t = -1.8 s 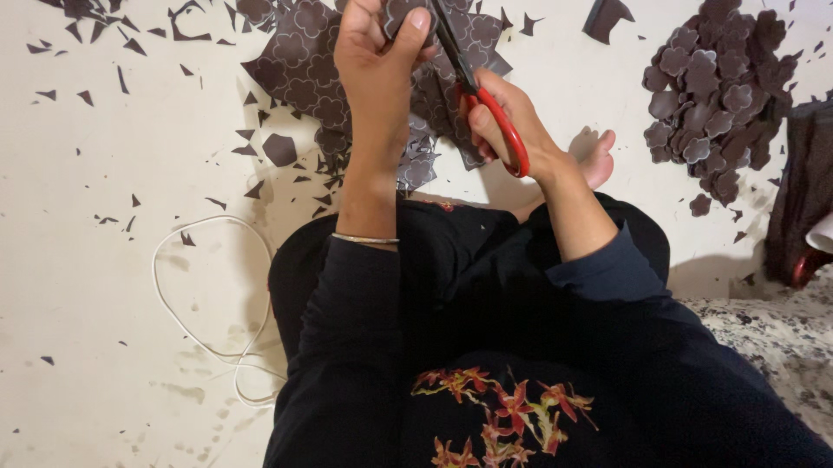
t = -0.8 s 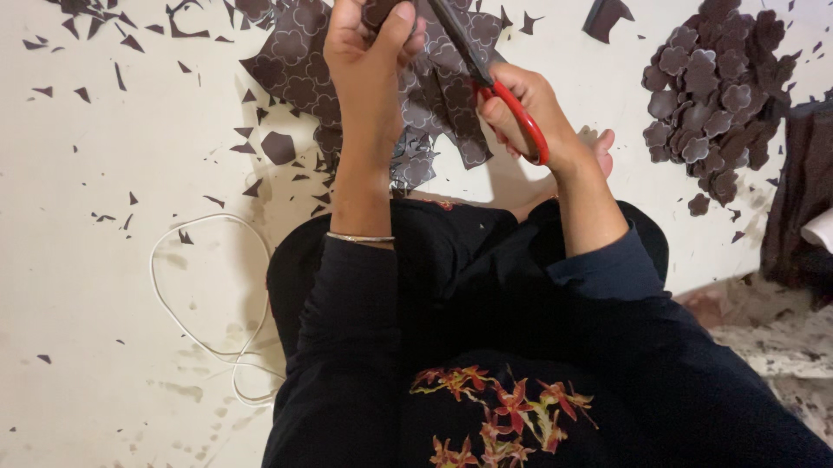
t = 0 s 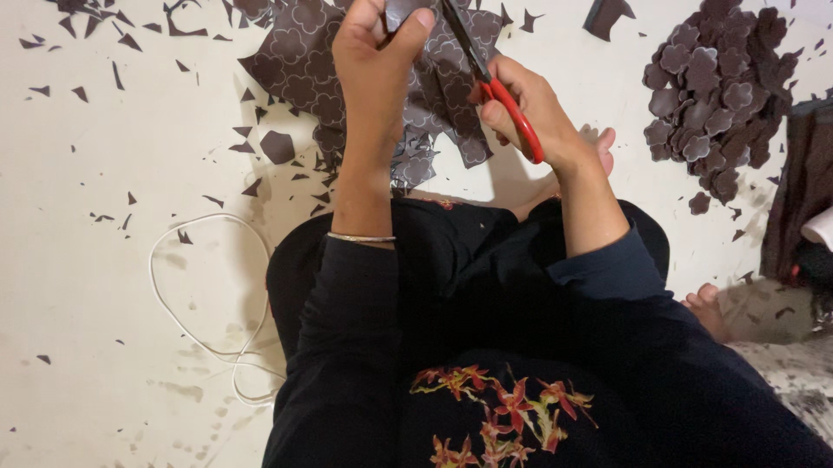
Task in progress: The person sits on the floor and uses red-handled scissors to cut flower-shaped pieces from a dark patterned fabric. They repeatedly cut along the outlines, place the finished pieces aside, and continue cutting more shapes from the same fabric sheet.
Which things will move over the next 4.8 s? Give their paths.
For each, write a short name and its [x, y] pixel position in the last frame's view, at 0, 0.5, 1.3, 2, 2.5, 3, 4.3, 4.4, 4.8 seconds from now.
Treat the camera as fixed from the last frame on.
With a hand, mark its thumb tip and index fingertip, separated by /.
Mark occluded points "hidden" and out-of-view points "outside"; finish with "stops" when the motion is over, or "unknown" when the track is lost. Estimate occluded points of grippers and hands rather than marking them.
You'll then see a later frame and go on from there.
red-handled scissors: [487, 81] [486, 81] [501, 68] [494, 70] [490, 80] [479, 86] [473, 81] [478, 73] [463, 80]
small dark fabric flower piece: [406, 14] [413, 16] [401, 15] [426, 13] [399, 10] [403, 15] [406, 23] [415, 33] [406, 91]
left hand: [423, 14]/[420, 2] [428, 18]/[425, 3] [414, 20]/outside [413, 16]/outside [408, 11]/outside [419, 12]/outside [418, 24]/outside [422, 41]/[410, 10] [401, 104]/[405, 92]
right hand: [485, 110]/[484, 99] [492, 109]/[482, 104] [506, 79]/[496, 96] [495, 100]/[490, 95] [496, 113]/[484, 104] [483, 117]/[477, 107] [482, 104]/[479, 115] [474, 87]/[482, 106] [447, 106]/[485, 106]

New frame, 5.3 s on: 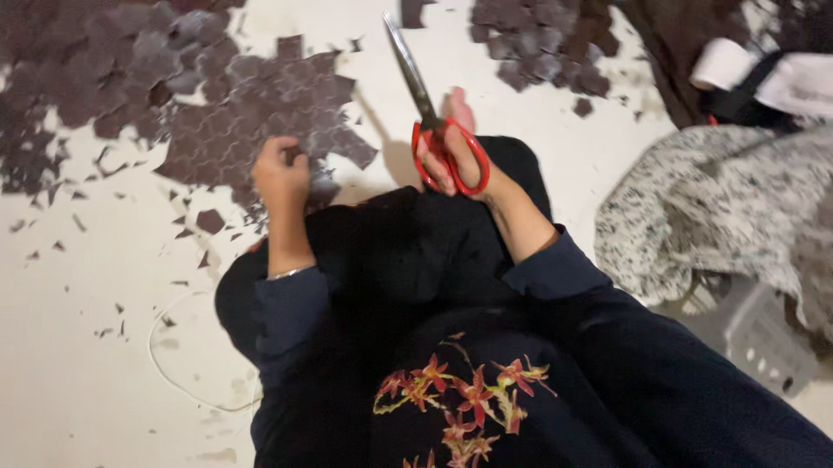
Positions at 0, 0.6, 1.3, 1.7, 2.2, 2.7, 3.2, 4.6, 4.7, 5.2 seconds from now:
small dark fabric flower piece: [292, 153] [297, 157] [314, 162] [320, 170] hidden hidden hidden hidden hidden hidden
dark fabric strip with flower outlines: [341, 137] [341, 137] [341, 137] [341, 137] [341, 137] [341, 137] [341, 137] [341, 137] [341, 137] [353, 160]
left hand: [302, 148]/[292, 133] [303, 154]/[293, 145] [323, 161]/[312, 152] [330, 175]/[325, 162] [257, 39]/[229, 7] [641, 397]/[669, 404] [642, 432]/[671, 441] [334, 165]/[345, 139] [336, 166]/[342, 145] [329, 172]/[333, 157]
right hand: [457, 121]/[420, 154] [456, 117]/[428, 159] [455, 114]/[433, 151] [447, 113]/[430, 147] [449, 117]/[434, 149] [449, 120]/[436, 150] [444, 128]/[432, 156] [419, 141]/[414, 169] stops

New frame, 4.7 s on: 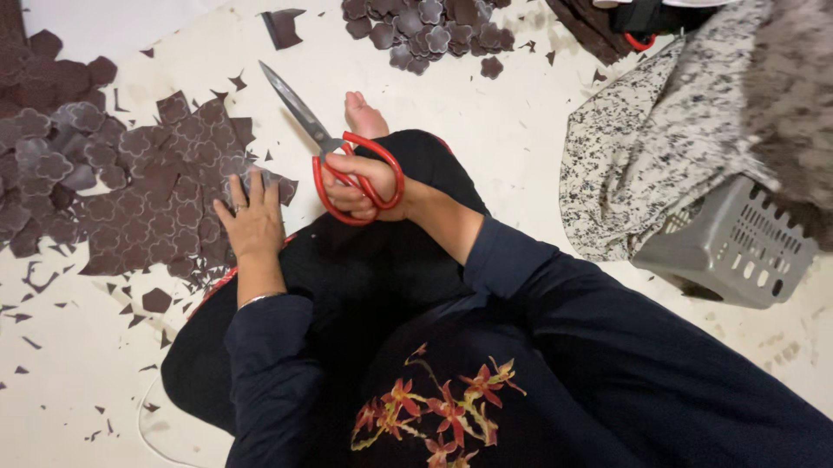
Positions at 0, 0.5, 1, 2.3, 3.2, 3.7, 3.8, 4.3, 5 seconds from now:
red-handled scissors: [328, 144] [328, 147] [327, 144] [306, 157] [335, 131] [343, 127] [344, 128] [334, 146] [340, 148]
dark fabric strip with flower outlines: [267, 179] [261, 199] [252, 190] [234, 219] [251, 234] [303, 184] [308, 181] [247, 210] [249, 231]
left hand: [273, 201]/[273, 177] [269, 208]/[269, 191] [268, 204]/[268, 186] [214, 216]/[186, 197] [285, 199]/[279, 196] [306, 196]/[298, 175] [313, 194]/[300, 170] [290, 196]/[270, 180] [283, 196]/[266, 176]
right hand: [330, 155]/[336, 187] [328, 155]/[335, 186] [328, 155]/[333, 185] [289, 176]/[306, 191] [322, 156]/[329, 164] [333, 169]/[339, 159] [333, 170]/[340, 159] [329, 184]/[335, 172] [337, 169]/[344, 179]

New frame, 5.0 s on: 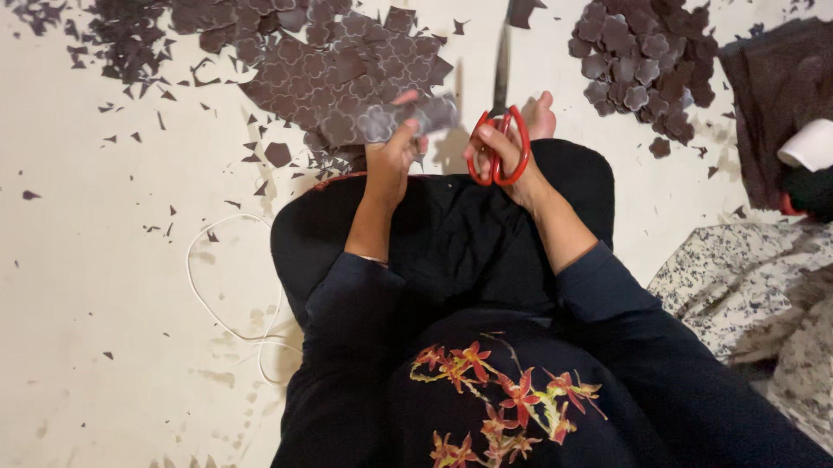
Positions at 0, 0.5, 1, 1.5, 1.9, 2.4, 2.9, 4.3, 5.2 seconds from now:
red-handled scissors: [498, 110] [456, 145] [452, 155] [453, 154] [457, 152] [460, 153] [462, 153] [466, 143] [461, 148]
dark fabric strip with flower outlines: [391, 121] [345, 106] [341, 105] [380, 111] [386, 111] [387, 111] [387, 112] [373, 118] [388, 108]
left hand: [415, 120]/[411, 90] [367, 93]/[348, 67] [362, 87]/[339, 60] [413, 105]/[397, 75] [421, 107]/[403, 77] [423, 107]/[405, 75] [422, 109]/[404, 76] [417, 116]/[396, 84] [432, 126]/[411, 84]
right hand: [483, 129]/[477, 145] [458, 159]/[452, 172] [455, 171]/[448, 180] [465, 176]/[450, 176] [471, 172]/[452, 176] [477, 169]/[457, 177] [478, 171]/[465, 180] [479, 149]/[450, 169] [480, 164]/[448, 176]

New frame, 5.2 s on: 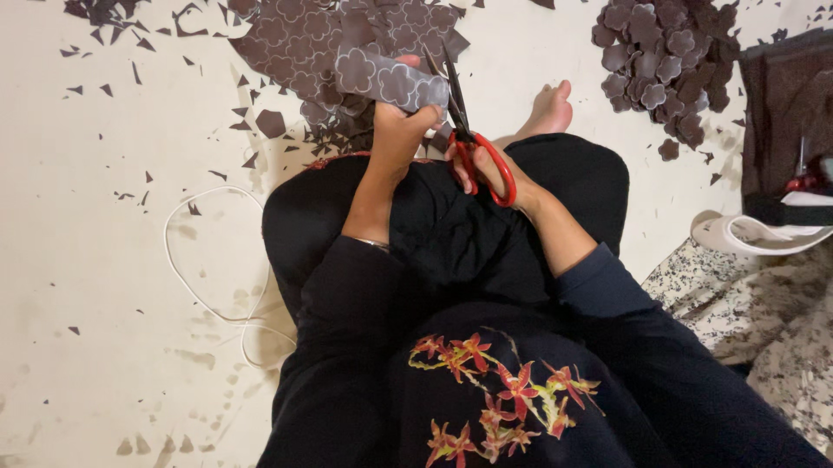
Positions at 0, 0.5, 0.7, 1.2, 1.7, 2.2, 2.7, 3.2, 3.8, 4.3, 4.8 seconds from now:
dark fabric strip with flower outlines: [392, 82] [395, 83] [397, 84] [391, 85] [402, 39] [409, 35] [437, 49] [439, 48] [444, 51] [447, 49] [451, 49]
left hand: [436, 107]/[418, 60] [439, 111]/[422, 62] [440, 111]/[423, 62] [432, 107]/[417, 71] [409, 90]/[396, 53] [410, 75]/[399, 49] [438, 90]/[424, 62] [439, 93]/[427, 62] [443, 99]/[431, 67] [442, 101]/[433, 66] [426, 101]/[418, 63]
right hand: [482, 151]/[446, 160] [486, 149]/[452, 163] [490, 151]/[460, 165] [487, 142]/[468, 163] [481, 129]/[456, 152] [473, 146]/[443, 147] [483, 155]/[447, 150] [493, 152]/[458, 155] [496, 153]/[449, 155] [500, 154]/[466, 160] [490, 158]/[467, 165]

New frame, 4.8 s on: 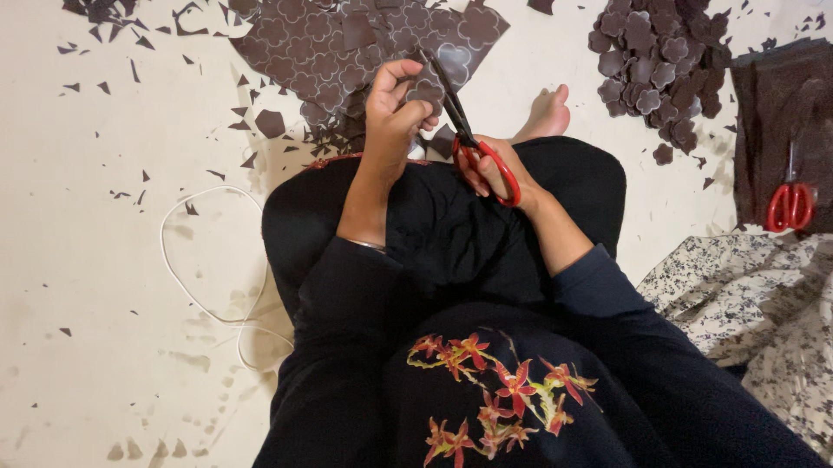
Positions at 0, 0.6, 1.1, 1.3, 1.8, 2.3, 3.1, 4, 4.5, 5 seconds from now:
red-handled scissors: [466, 137] [460, 141] [459, 147] [459, 148] [459, 144] [461, 146] [441, 134] [505, 74] [463, 105] [545, 126]
dark fabric strip with flower outlines: [452, 55] [449, 56] [454, 72] [454, 72] [454, 72] [454, 72] [454, 72] hidden hidden hidden
small dark fabric piece with one flower outline: hidden hidden [411, 106] [409, 105] [411, 101] [409, 104] [392, 100] hidden hidden hidden
left hand: [425, 105]/[417, 68] [427, 96]/[406, 60] [416, 105]/[391, 50] [416, 105]/[389, 50] [421, 99]/[396, 47] [421, 105]/[397, 46] [409, 96]/[385, 41] [37, 173]/outside outside [627, 316]/[675, 295]
right hand: [487, 161]/[464, 168] [481, 165]/[457, 170] [481, 171]/[457, 176] [478, 172]/[460, 179] [477, 164]/[461, 176] [477, 159]/[463, 179] [448, 137]/[453, 172] [505, 52]/[467, 90] [444, 98]/[433, 122] [528, 153]/[515, 162]

